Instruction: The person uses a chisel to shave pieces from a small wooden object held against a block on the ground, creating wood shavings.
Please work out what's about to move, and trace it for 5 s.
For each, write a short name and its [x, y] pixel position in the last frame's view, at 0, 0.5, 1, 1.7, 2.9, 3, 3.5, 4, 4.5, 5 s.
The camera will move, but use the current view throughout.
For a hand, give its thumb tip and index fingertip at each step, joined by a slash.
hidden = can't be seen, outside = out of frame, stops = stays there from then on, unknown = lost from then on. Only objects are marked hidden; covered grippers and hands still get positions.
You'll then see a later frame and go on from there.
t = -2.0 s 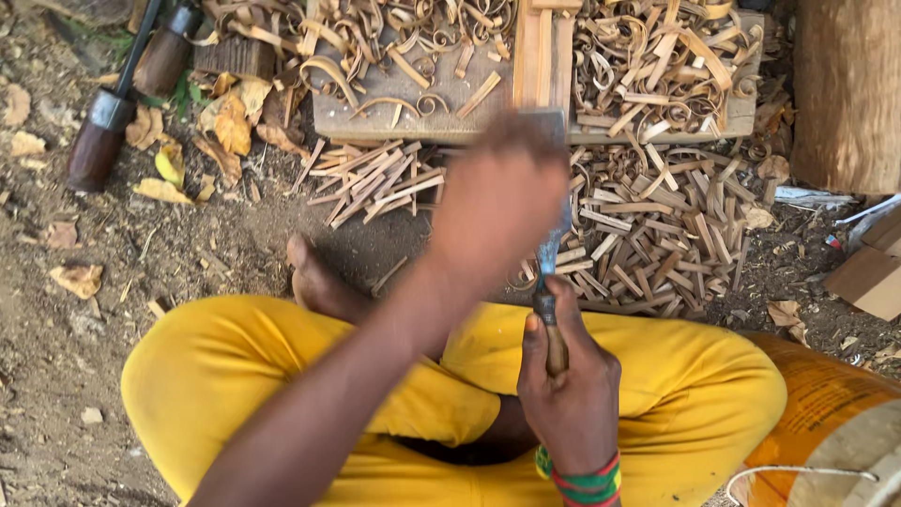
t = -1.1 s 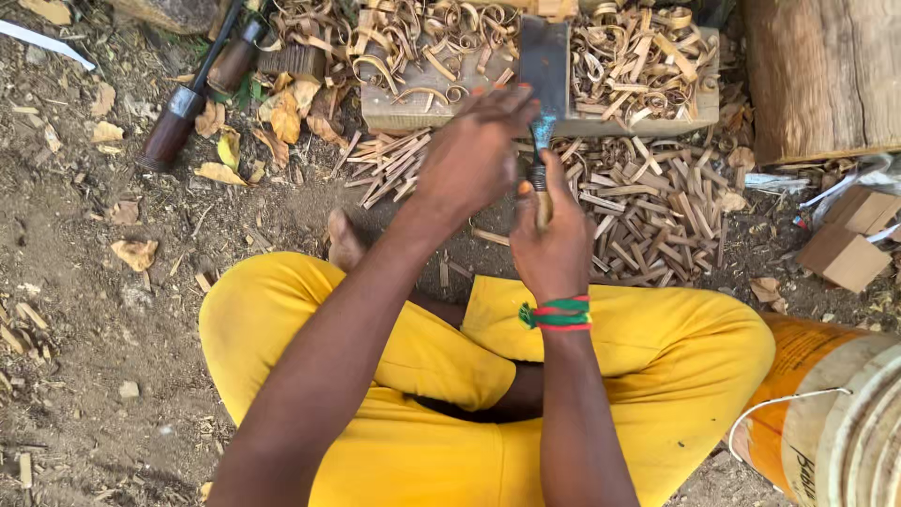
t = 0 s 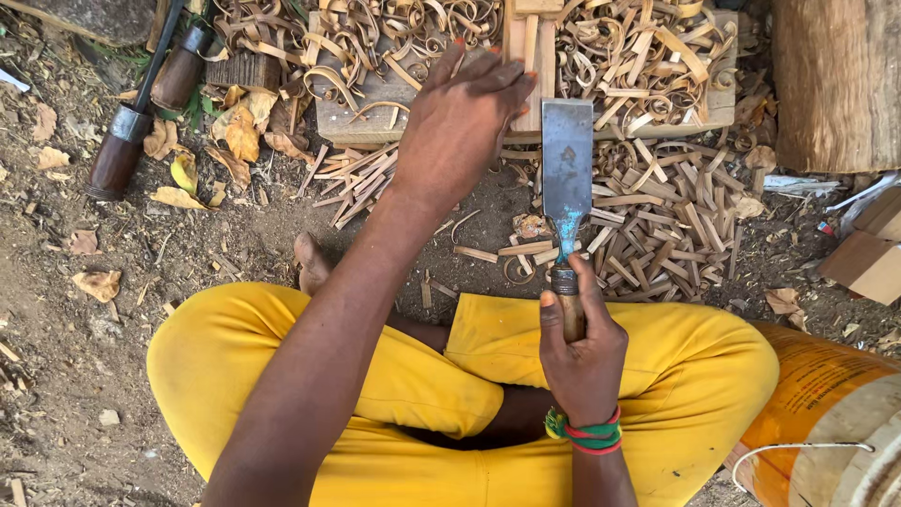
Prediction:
wide chisel with wooden handle: [566, 228] [566, 229] [561, 233] [552, 232] [623, 195] [607, 214] [557, 234] [555, 210] [543, 148] [589, 229]
left hand: [518, 113]/[530, 87] [519, 110]/[535, 81] [489, 103]/[536, 78] [489, 116]/[535, 72] [500, 107]/[525, 73] [508, 107]/[536, 68] [503, 105]/[537, 74] [547, 167]/[555, 131] [538, 155]/[547, 107] [515, 118]/[548, 85]
right hand: [545, 292]/[571, 256] [547, 297]/[575, 260] [546, 301]/[570, 264] [542, 302]/[558, 262] [587, 267]/[607, 226] [583, 285]/[606, 244] [547, 304]/[568, 266] [542, 286]/[556, 242] [528, 229]/[548, 185] [565, 294]/[587, 257]

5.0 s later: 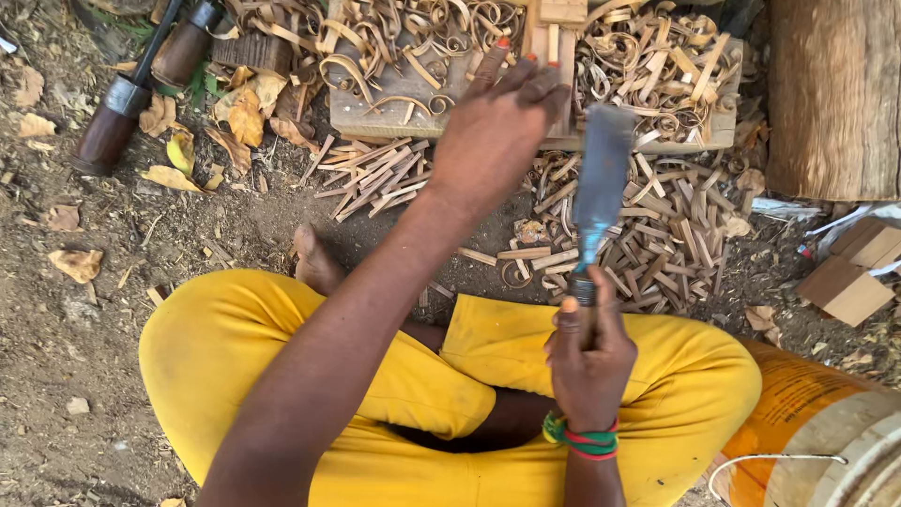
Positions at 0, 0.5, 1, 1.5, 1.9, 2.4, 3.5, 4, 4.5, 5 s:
wide chisel with wooden handle: [593, 237] [567, 236] [562, 239] [553, 239] [554, 238] [556, 235] [603, 231] [566, 236] [565, 236] [555, 241]
left hand: [526, 123]/[561, 93] [523, 112]/[545, 86] [500, 114]/[548, 83] [497, 121]/[543, 82] [500, 116]/[544, 83] [527, 164]/[546, 148] [520, 125]/[559, 88] [521, 117]/[541, 86] [500, 114]/[547, 76] [498, 111]/[544, 79]
right hand: [566, 298]/[588, 263] [541, 304]/[572, 262] [541, 309]/[568, 273] [535, 310]/[560, 273] [536, 308]/[560, 270] [537, 307]/[559, 261] [574, 297]/[593, 262] [543, 302]/[570, 267] [541, 302]/[569, 265] [537, 316]/[562, 276]

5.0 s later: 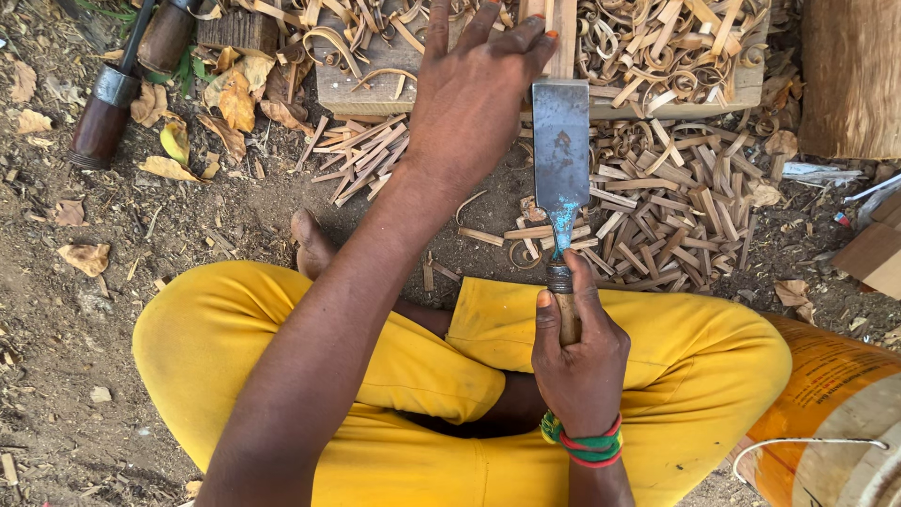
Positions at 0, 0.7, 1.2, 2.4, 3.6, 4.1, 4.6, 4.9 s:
wide chisel with wooden handle: [562, 215] [563, 199] [558, 116] [570, 202] [552, 211] [552, 212] [567, 211] [572, 209]
left hand: [498, 80]/[546, 41] [545, 148]/[559, 98] [549, 86]/[558, 36] [535, 70]/[532, 62] [503, 96]/[546, 48] stops
right hand: [544, 295]/[570, 253] [541, 276]/[562, 226] [530, 210]/[550, 154] [544, 273]/[571, 233] [537, 288]/[561, 249] [536, 287]/[560, 248] [557, 282]/[570, 247] [568, 282]/[582, 243]

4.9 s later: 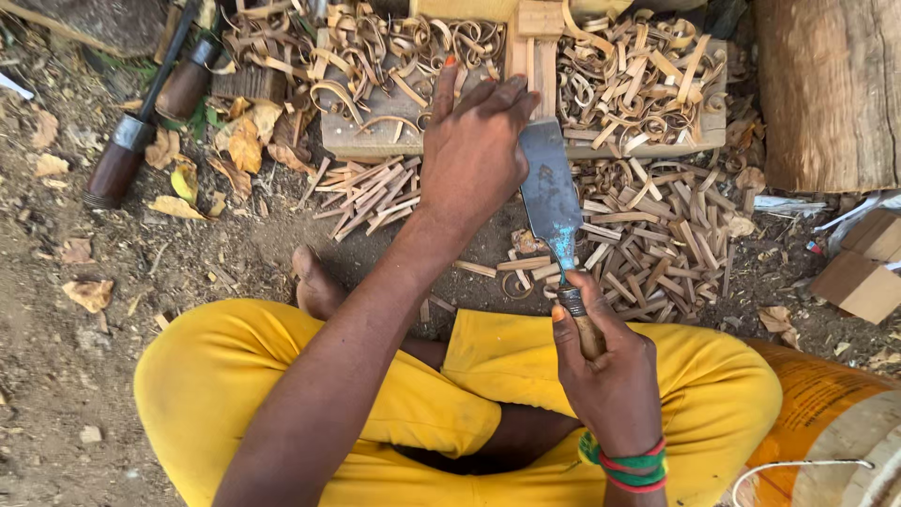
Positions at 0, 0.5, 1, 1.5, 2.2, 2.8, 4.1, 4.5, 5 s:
wide chisel with wooden handle: [560, 242] [559, 245] [549, 246] [535, 184] [594, 246] [554, 249] [597, 203] [573, 236] [565, 234]
left hand: [498, 137]/[533, 97] [502, 142]/[532, 104] [531, 186]/[537, 161] [536, 161]/[537, 122] [508, 111]/[541, 73] [499, 125]/[534, 96] [514, 131]/[546, 87] [505, 125]/[535, 107] [514, 125]/[527, 98]
right hand: [559, 311]/[571, 274] [551, 318]/[562, 280] [533, 317]/[550, 277] [520, 252]/[546, 212] [573, 312]/[590, 273] [546, 319]/[565, 281] [568, 267]/[582, 229] [557, 307]/[579, 271] [542, 305]/[573, 262]

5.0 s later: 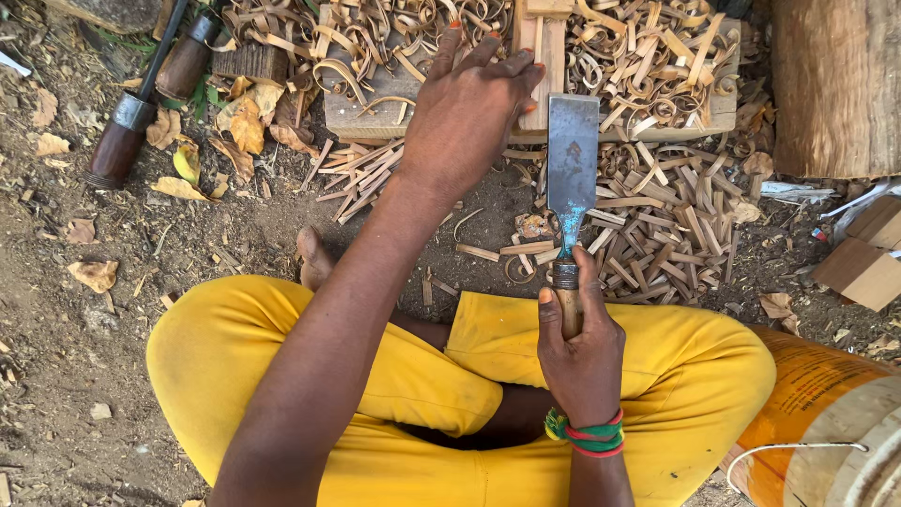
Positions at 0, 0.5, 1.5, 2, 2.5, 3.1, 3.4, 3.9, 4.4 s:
wide chisel with wooden handle: [570, 220] [562, 214] [747, 253] [738, 244] [704, 242] [698, 238] stops
thin pale wooden strip: [538, 51] [539, 48] [407, 180] hidden hidden hidden hidden hidden hidden
left hand: [520, 109]/[534, 80] [524, 62]/[536, 42] [408, 147]/[421, 114] [481, 227]/[496, 221] [513, 253]/[530, 236] [547, 239]/[566, 209] [562, 218]/[567, 170] [562, 223]/[564, 182] [546, 241]/[560, 190]
right hand: [545, 291]/[578, 248] [538, 279]/[567, 239] [711, 314]/[760, 279] [698, 299]/[746, 278] [675, 300]/[730, 277] [669, 299]/[724, 277] stops

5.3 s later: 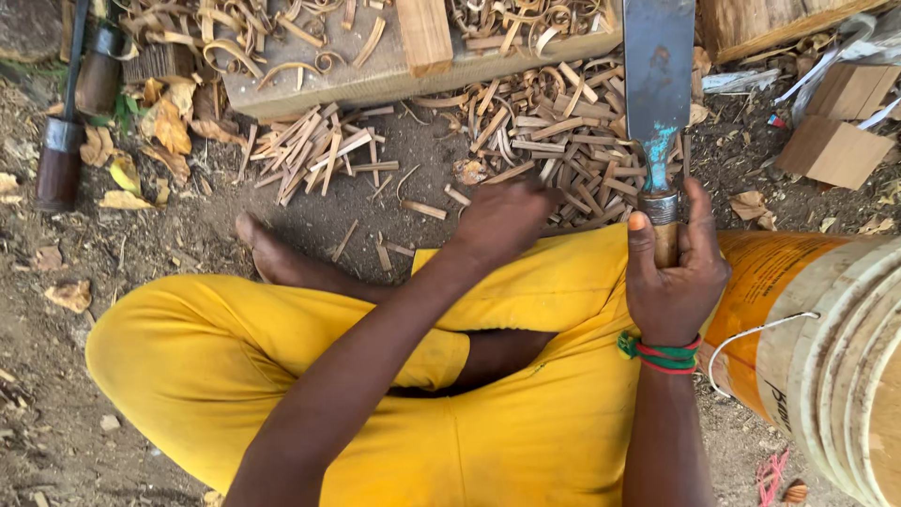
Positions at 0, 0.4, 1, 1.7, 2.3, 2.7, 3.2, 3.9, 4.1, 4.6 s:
wide chisel with wooden handle: [656, 148] [651, 145] [651, 144] [654, 143] [651, 143] [648, 145] [640, 155] [634, 152] stops
small light-brown wooden strip: hidden hidden [486, 90] [477, 80] [468, 55] [464, 44] [445, 37] hidden hidden hidden
left hand: [527, 212]/[563, 193] [554, 210]/[592, 185] [481, 106]/[491, 40] [478, 101]/[483, 54] [465, 77]/[453, 12] [460, 65]/[460, 31] [434, 68]/[431, 18] [417, 27]/outside [408, 23]/outside [445, 25]/outside

